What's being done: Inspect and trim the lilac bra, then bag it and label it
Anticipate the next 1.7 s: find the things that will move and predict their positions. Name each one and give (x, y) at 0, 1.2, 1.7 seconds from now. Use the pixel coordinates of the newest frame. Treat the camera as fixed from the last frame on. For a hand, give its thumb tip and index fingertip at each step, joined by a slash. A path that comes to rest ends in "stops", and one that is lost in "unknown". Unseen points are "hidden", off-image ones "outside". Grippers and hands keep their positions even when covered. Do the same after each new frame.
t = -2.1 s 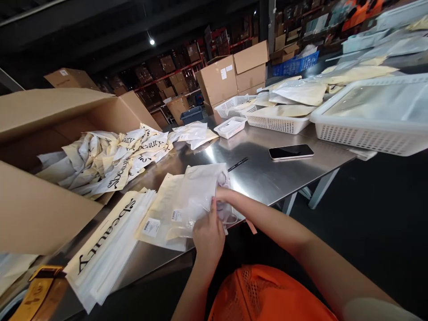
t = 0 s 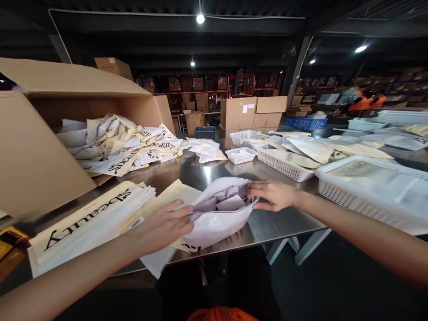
frosted white and cream zip bag: (217, 217) (218, 205) (222, 205)
lilac bra: (226, 200) hidden (241, 190)
left hand: (178, 222)/(185, 228) (178, 193)/(170, 199) (179, 205)/(179, 206)
right hand: (252, 208)/(247, 202) (256, 178)/(255, 179) (173, 205)/(167, 201)

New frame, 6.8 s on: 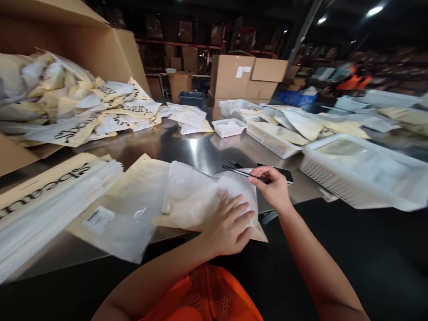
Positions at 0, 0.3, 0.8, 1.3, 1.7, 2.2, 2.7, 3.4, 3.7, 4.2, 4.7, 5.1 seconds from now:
frosted white and cream zip bag: (207, 201) (218, 198) (207, 194) (217, 198) (211, 202) (211, 201) (207, 204) (211, 203) stops
black marker pen: (246, 175) (256, 177) (256, 197) (261, 179) (236, 204) (236, 206) (235, 210) (239, 210) (252, 213) (231, 192) (226, 198) (230, 201)
small black marker cap: hidden hidden (235, 209) (213, 172) (213, 205) (215, 206) (214, 210) (207, 195) (204, 199) (201, 203) stops
left hand: (249, 227)/(254, 213) (211, 185)/(212, 174) (238, 210)/(229, 223) (214, 180)/(216, 170) (216, 212)/(212, 207) (216, 213)/(212, 207) (218, 214)/(214, 209) (218, 205)/(206, 195) (216, 206)/(205, 197) stops
right hand: (248, 177)/(252, 170) (267, 183)/(253, 186) (233, 189)/(240, 206) (250, 160)/(239, 160) (224, 198)/(230, 197) (224, 200)/(229, 199) (225, 204)/(229, 202) (229, 202)/(231, 202) (243, 203)/(246, 195) (211, 188)/(215, 188) (209, 193)/(214, 193) (212, 195)/(216, 195)

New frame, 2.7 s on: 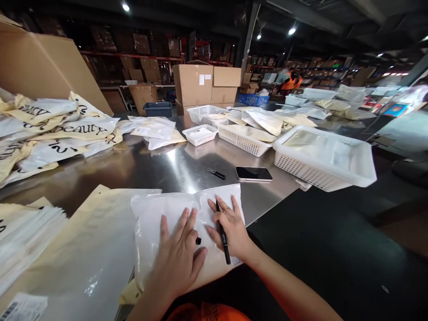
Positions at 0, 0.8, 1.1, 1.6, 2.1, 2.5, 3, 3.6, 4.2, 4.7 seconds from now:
black marker pen: (223, 234) (227, 232) (242, 238) (213, 218) (209, 226) (215, 228) (222, 225) (221, 223) (223, 220) (226, 219)
small black marker cap: (199, 241) (187, 223) (184, 230) (181, 237) (180, 240) stops
left hand: (204, 245)/(199, 239) (202, 232)/(186, 223) (200, 235)/(185, 226) (201, 235)/(183, 230) (199, 235)/(184, 232) (200, 236)/(183, 233) stops
right hand: (210, 228)/(214, 224) (215, 225)/(217, 224) (230, 227)/(231, 216) (188, 218)/(194, 217) (187, 223)/(193, 223) (192, 224)/(197, 225) (200, 223)/(207, 223) (198, 224)/(205, 224) (203, 220)/(207, 220) (207, 218)/(212, 218)

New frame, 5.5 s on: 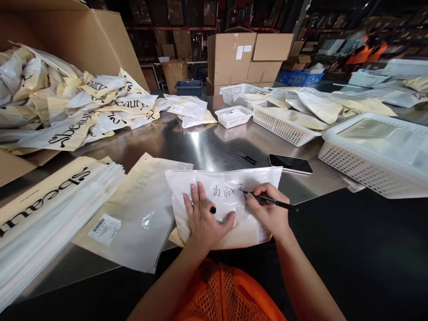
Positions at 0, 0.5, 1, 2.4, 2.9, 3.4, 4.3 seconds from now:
frosted white and cream zip bag: (224, 206) (224, 207) (224, 205) (241, 143) (242, 107) stops
black marker pen: (267, 200) (249, 214) (232, 227) hidden (255, 142) (266, 135) hidden
left hand: (232, 210)/(217, 206) (229, 210)/(216, 204) (220, 207)/(218, 193) unknown
right hand: (247, 195)/(254, 198) (229, 216)/(236, 214) (213, 213)/(203, 218) (297, 138)/(275, 145) (259, 123)/(255, 128) (267, 132)/(266, 137) (234, 164)/(233, 159)

